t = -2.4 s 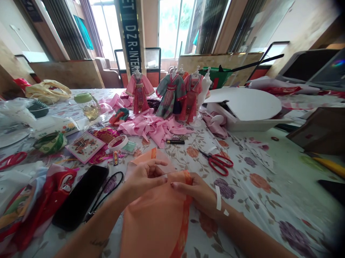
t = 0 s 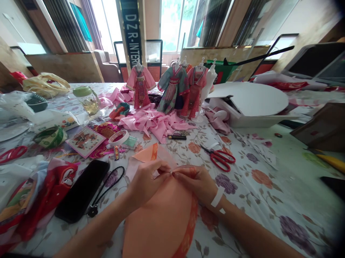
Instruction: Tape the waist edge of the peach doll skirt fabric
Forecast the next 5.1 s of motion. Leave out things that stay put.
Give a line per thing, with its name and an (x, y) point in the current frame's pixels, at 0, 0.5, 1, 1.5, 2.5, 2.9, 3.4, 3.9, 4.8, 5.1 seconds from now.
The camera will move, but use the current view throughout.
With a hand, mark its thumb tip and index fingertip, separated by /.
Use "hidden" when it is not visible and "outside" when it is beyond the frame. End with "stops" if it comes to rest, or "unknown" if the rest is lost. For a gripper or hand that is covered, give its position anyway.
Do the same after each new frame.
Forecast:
left hand: (167, 174)/(171, 174) (167, 173)/(169, 173) (168, 172)/(168, 172) (169, 173)/(173, 175) (168, 170)/(171, 164) (168, 172)/(170, 164) (168, 172)/(168, 165) (169, 174)/(169, 168) (166, 171)/(171, 173) (168, 173)/(173, 174)

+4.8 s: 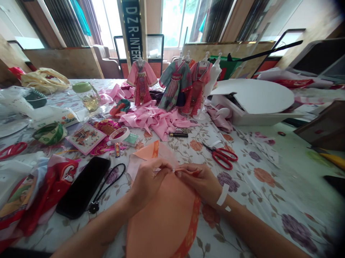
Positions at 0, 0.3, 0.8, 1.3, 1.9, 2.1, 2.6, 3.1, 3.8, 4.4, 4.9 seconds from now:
peach skirt fabric with orange trim: (164, 206) (164, 206) (164, 206) (164, 205) (167, 204) (167, 205) (169, 203) (171, 200) (169, 203) (163, 204) (162, 204)
white tape backing strip: hidden (175, 167) (171, 166) (168, 166) (156, 165) (149, 163) (201, 135) (207, 138) hidden hidden hidden
left hand: (168, 168)/(173, 171) (171, 170)/(176, 171) (171, 172)/(178, 173) (165, 166)/(169, 168) (146, 158)/(145, 163) (142, 157)/(140, 161) (202, 132)/(200, 137) (212, 128)/(207, 127) (167, 188)/(177, 159) (153, 191)/(164, 172) (153, 187)/(161, 166)
right hand: (176, 172)/(172, 174) (177, 171)/(173, 171) (177, 171)/(173, 173) (178, 169)/(174, 169) (181, 168)/(184, 171) (182, 168)/(185, 171) (181, 170)/(182, 171) (182, 170)/(182, 171) (182, 169)/(182, 172) (181, 180)/(180, 176) (181, 176)/(180, 173)

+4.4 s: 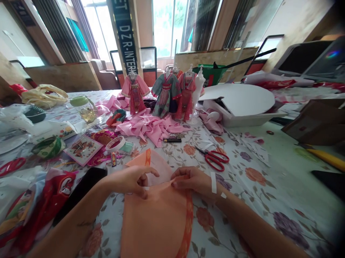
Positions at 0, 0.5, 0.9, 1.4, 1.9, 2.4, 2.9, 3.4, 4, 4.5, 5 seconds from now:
left hand: (147, 197)/(158, 177) (148, 194)/(156, 172) (140, 187)/(148, 170) (141, 166)/(141, 172) (145, 155)/(146, 159) (164, 161)/(165, 164) (147, 166)/(152, 166) (153, 172)/(157, 173) (156, 172)/(161, 172) (155, 172)/(161, 171) (149, 165)/(154, 163)
right hand: (172, 185)/(173, 180) (173, 181)/(173, 178) (180, 176)/(178, 165) (179, 162)/(178, 164) (168, 158)/(167, 159) (165, 159)/(166, 154) (167, 155)/(166, 152) (173, 161)/(173, 162) (176, 161)/(177, 162) (181, 162)/(176, 161) (171, 158)/(168, 156)

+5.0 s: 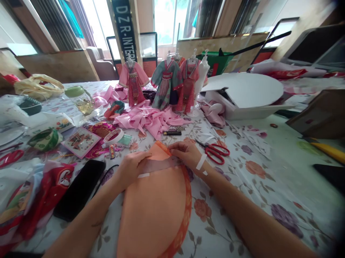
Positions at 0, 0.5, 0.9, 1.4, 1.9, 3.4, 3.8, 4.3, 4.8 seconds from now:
left hand: (147, 157)/(153, 156) (141, 151)/(141, 146) (145, 178)/(147, 167) (145, 181)/(153, 169) (140, 178)/(150, 164) (135, 152)/(131, 154) (134, 147)/(138, 142) (142, 154)/(155, 149) (140, 159)/(147, 159)
right hand: (171, 150)/(168, 149) (159, 141)/(156, 134) (185, 172)/(181, 161) (184, 174)/(180, 168) (175, 167)/(170, 153) (177, 150)/(176, 147) (162, 138)/(159, 138) (155, 122)/(151, 139) (159, 143)/(162, 149)

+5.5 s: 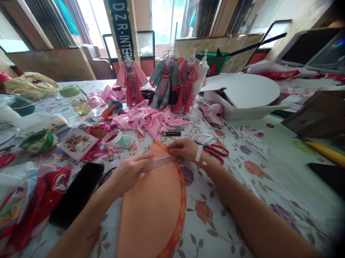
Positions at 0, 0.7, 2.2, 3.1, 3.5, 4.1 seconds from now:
left hand: (143, 165)/(154, 161) (153, 166)/(155, 168) (152, 166)/(157, 170) stops
right hand: (169, 151)/(167, 150) (172, 155)/(169, 149) (172, 158)/(170, 149) (172, 157)/(169, 151) (175, 159)/(170, 152) (171, 159)/(170, 153)

